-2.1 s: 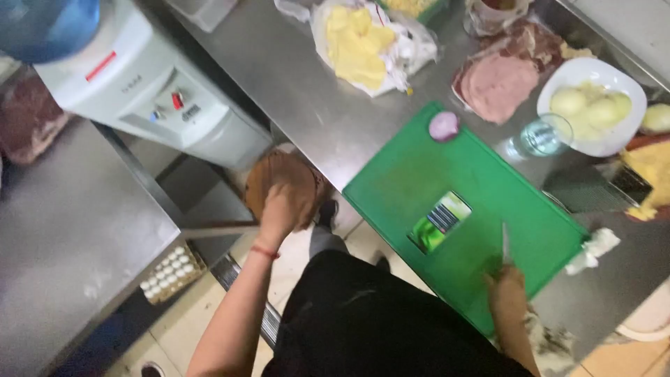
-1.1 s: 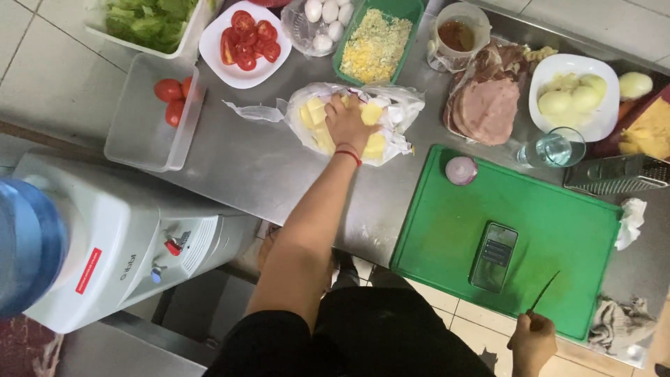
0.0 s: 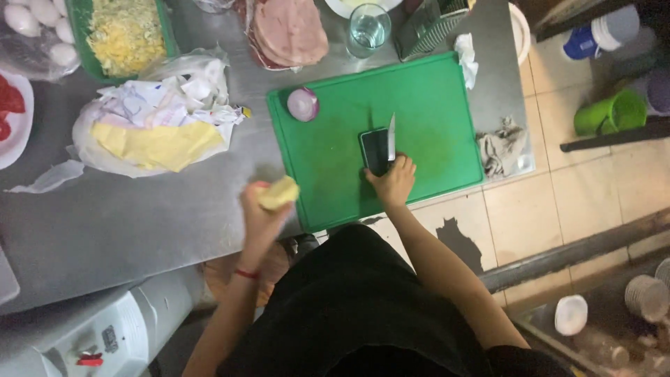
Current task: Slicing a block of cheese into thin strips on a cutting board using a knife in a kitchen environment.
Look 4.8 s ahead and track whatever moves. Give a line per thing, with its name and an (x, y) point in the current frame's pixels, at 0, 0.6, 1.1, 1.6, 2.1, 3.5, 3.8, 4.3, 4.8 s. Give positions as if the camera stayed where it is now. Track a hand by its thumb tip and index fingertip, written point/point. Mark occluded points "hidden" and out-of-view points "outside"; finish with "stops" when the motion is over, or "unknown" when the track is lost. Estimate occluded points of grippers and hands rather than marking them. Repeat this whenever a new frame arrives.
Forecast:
kitchen knife: (392, 145) (472, 103) (395, 165) (321, 176) (369, 143) (333, 188) (333, 189) (323, 191) (343, 185)
smartphone: (377, 152) (453, 117) (457, 126) stops
large cheese chunk: (282, 192) (345, 184) (344, 190) (334, 196) (361, 159) (367, 157) stops
small cheese block: (267, 199) (325, 183) (324, 194) (307, 208) (323, 182) (322, 177) stops
left hand: (289, 206)/(263, 186) (353, 198)/(334, 173) (331, 195)/(322, 180) (314, 215)/(304, 200) (323, 188)/(327, 173) (318, 183)/(327, 169) (319, 178)/(329, 167) (308, 206)/(297, 167) (329, 195)/(323, 175)
right hand: (366, 175)/(396, 157) (444, 139)/(475, 122) (407, 193)/(409, 173) (334, 211)/(340, 187) (358, 171)/(377, 165) (338, 193)/(342, 192) (335, 193)/(342, 193) (329, 202)/(336, 201) (351, 200)/(354, 198)

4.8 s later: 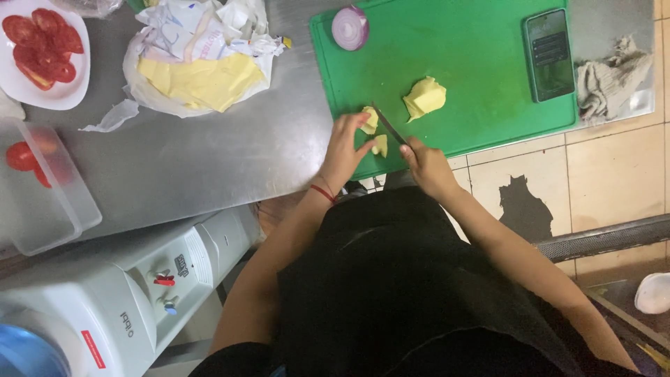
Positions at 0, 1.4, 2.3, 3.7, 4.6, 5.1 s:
kitchen knife: (394, 131) (386, 134) (367, 147) (395, 132) (385, 129) (377, 133)
left hand: (377, 142)/(371, 119) (366, 133)/(379, 108) (361, 136)/(357, 129) (357, 132)/(346, 98) (367, 130)/(377, 108) (377, 129)/(356, 98)
right hand: (402, 148)/(406, 147) (398, 140)/(399, 142) (369, 153)/(371, 158) (401, 141)/(407, 138) (393, 139)/(396, 140) (378, 146)/(384, 149)

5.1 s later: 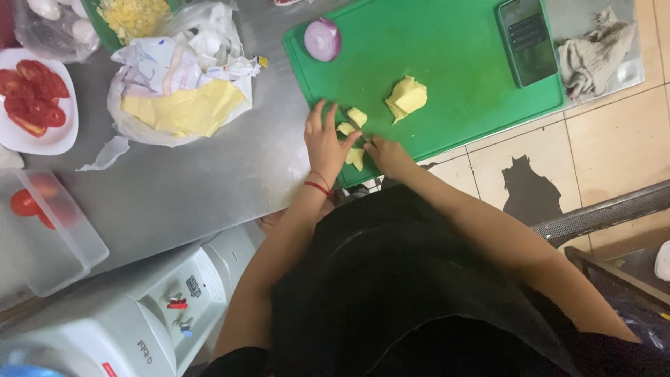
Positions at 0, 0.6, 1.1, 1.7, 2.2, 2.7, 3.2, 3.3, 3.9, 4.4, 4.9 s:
kitchen knife: (362, 136) (374, 142) (377, 140) (368, 144) (364, 134) (363, 142) (362, 138) (360, 141) (360, 132) (356, 140) (368, 139)
small cheese block: (355, 118) (349, 131) (344, 133) (348, 132) (349, 131) (347, 129) stops
left hand: (361, 133)/(336, 105) (351, 143)/(343, 126) (349, 144)/(339, 129) (351, 142)/(342, 127) (353, 140)/(343, 130) (352, 141)/(341, 131) (350, 142)/(335, 125) (349, 141)/(335, 128) (347, 139)/(334, 123) (347, 137)/(334, 125) (338, 134)/(338, 123)
right hand: (365, 149)/(371, 151) (381, 158)/(388, 154) (387, 161)/(380, 138) (393, 174)/(376, 151) (385, 165)/(366, 136) (390, 171)/(368, 148) (389, 168)/(368, 145) (389, 171)/(367, 148) (385, 160)/(369, 140) (386, 166)/(360, 145) (387, 156)/(372, 140)

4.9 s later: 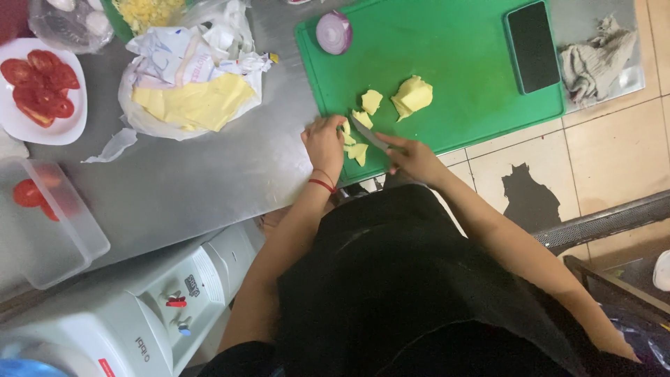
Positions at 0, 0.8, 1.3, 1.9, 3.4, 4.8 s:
kitchen knife: (372, 137) (411, 138) (450, 152) (448, 166) (399, 149) (440, 127)
small cheese block: (347, 130) (374, 100) (393, 135) (392, 148) (389, 138) (363, 97)
left hand: (341, 134)/(341, 123) (377, 112)/(370, 88) (396, 140)/(397, 123) (392, 158)/(387, 141) (390, 146)/(382, 136) (369, 110)/(357, 87)
right hand: (390, 155)/(376, 138) (419, 170)/(420, 148) (445, 161)/(442, 146) (452, 174)/(444, 160) (424, 178)/(404, 150) (452, 164)/(448, 134)

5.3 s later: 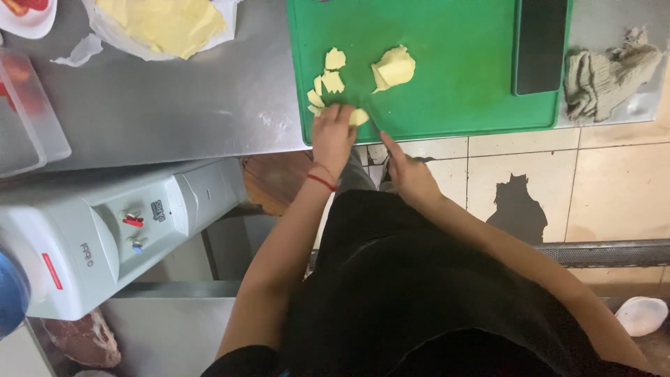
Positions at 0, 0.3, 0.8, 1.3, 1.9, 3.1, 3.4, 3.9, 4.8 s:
kitchen knife: (377, 126) (383, 125) (382, 128) (380, 119) (378, 126) (369, 114) (367, 122) (372, 123) (382, 131)
left hand: (354, 128)/(352, 111) (365, 126)/(361, 105) (369, 113)/(358, 108) (368, 120)/(361, 106) (365, 115)/(355, 105) (361, 120)/(355, 109) (361, 121)/(354, 111) (355, 117)/(350, 112) (358, 101)/(358, 94)
right hand: (393, 163)/(382, 134) (399, 160)/(388, 133) (405, 165)/(387, 136) (399, 150)/(385, 126) (399, 160)/(383, 132) (390, 146)/(375, 121) (383, 153)/(372, 128) (392, 138)/(378, 122) (411, 150)/(394, 139)

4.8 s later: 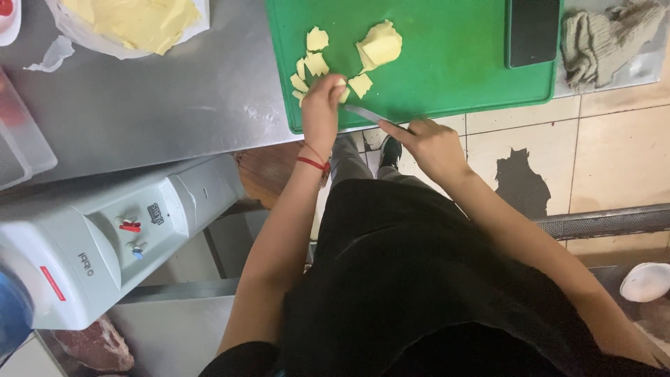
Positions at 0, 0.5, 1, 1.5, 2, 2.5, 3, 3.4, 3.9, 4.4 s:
kitchen knife: (372, 116) (423, 100) (404, 112) (428, 107) (383, 115) (387, 105) (378, 114) (378, 113) (378, 112) (386, 110)
small cheese block: (342, 91) (320, 40) (323, 39) (366, 66) (369, 103) (367, 104) (367, 103) (367, 103) (367, 103) (369, 97)
left hand: (345, 87)/(344, 78) (364, 102)/(371, 88) (333, 51)/(313, 27) (368, 81)/(369, 55) (366, 113)/(359, 101) (369, 109)/(360, 100) (367, 107)/(359, 102) (369, 112)/(359, 105) (367, 112)/(361, 109) (356, 90)/(361, 93)
right hand: (404, 134)/(385, 124) (446, 136)/(438, 113) (423, 143)/(418, 119) (438, 139)/(438, 122) (404, 148)/(391, 124) (407, 137)/(395, 113) (404, 147)/(385, 119) (400, 146)/(386, 123) (397, 141)/(383, 119) (409, 142)/(398, 121)

